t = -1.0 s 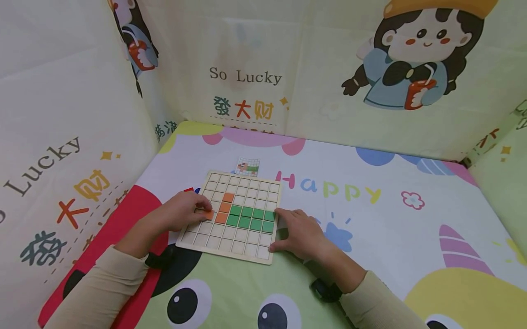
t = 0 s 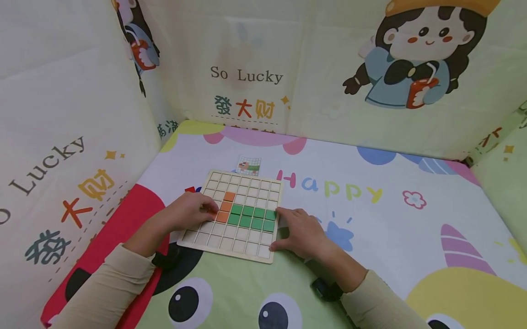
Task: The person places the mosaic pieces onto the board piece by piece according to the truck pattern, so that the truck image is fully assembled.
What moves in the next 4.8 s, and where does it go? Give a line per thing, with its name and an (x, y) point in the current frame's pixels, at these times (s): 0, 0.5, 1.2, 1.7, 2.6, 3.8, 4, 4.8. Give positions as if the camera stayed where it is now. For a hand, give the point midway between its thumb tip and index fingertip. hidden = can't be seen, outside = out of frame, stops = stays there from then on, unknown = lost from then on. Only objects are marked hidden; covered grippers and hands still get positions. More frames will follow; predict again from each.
orange square tile: (187, 207) (187, 207) (187, 207) (187, 207) (187, 207) (193, 208) (196, 209) (199, 212)
left hand: (215, 218) (207, 209) (184, 208) (181, 207) (181, 209) (189, 211) (192, 211) (195, 215)

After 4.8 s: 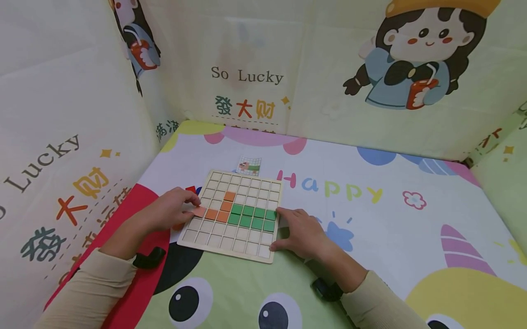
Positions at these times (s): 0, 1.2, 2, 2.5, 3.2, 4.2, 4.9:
left hand: (195, 215) (198, 216) (202, 216) (202, 216) (202, 216) (188, 195) (188, 191)

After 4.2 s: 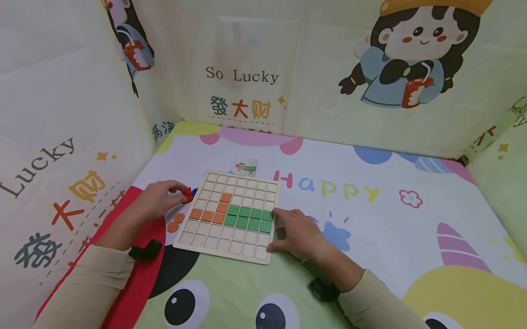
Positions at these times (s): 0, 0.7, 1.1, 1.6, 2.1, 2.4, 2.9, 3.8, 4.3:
red quarter-circle tile: (188, 192) (188, 187) (188, 183) (189, 182) (189, 182) (189, 182) (189, 182) (186, 181) (196, 190)
left hand: (184, 197) (184, 193) (187, 186) (187, 184) (187, 182) (188, 184) (189, 184) (186, 183) (196, 193)

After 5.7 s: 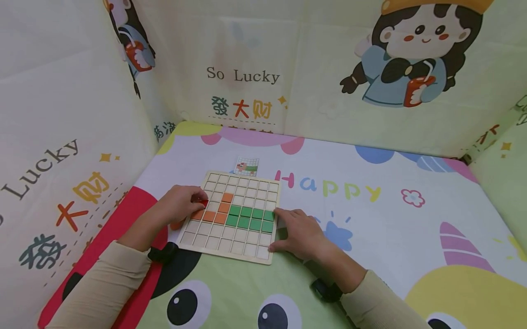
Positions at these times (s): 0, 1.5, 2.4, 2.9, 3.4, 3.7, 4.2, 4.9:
left hand: (203, 207) (188, 200) (189, 198) (189, 198) (186, 198) (185, 195) (187, 196) (190, 192)

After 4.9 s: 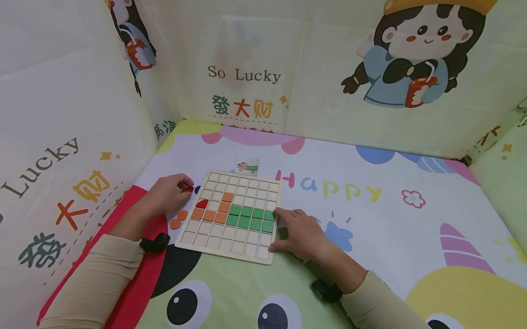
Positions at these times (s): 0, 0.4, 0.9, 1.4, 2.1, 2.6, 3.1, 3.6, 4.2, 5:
red quarter-circle tile: (189, 189) (201, 190) (213, 192) (216, 194) stops
left hand: (190, 192) (201, 193) (214, 195) (216, 196) (219, 198) (218, 200) (218, 200) (216, 197) (198, 189) (194, 193)

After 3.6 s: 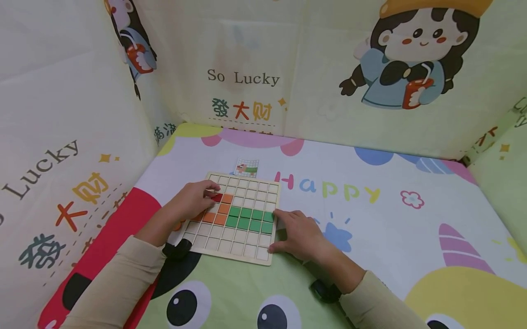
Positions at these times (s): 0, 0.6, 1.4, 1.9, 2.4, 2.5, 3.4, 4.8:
small dark blue tile: (197, 191) (197, 191) (196, 192) (193, 195) (194, 196) (194, 196) (185, 205) (188, 198)
left hand: (215, 198) (198, 190) (193, 194) (191, 197) (191, 197) (190, 198) (189, 198) (185, 202)

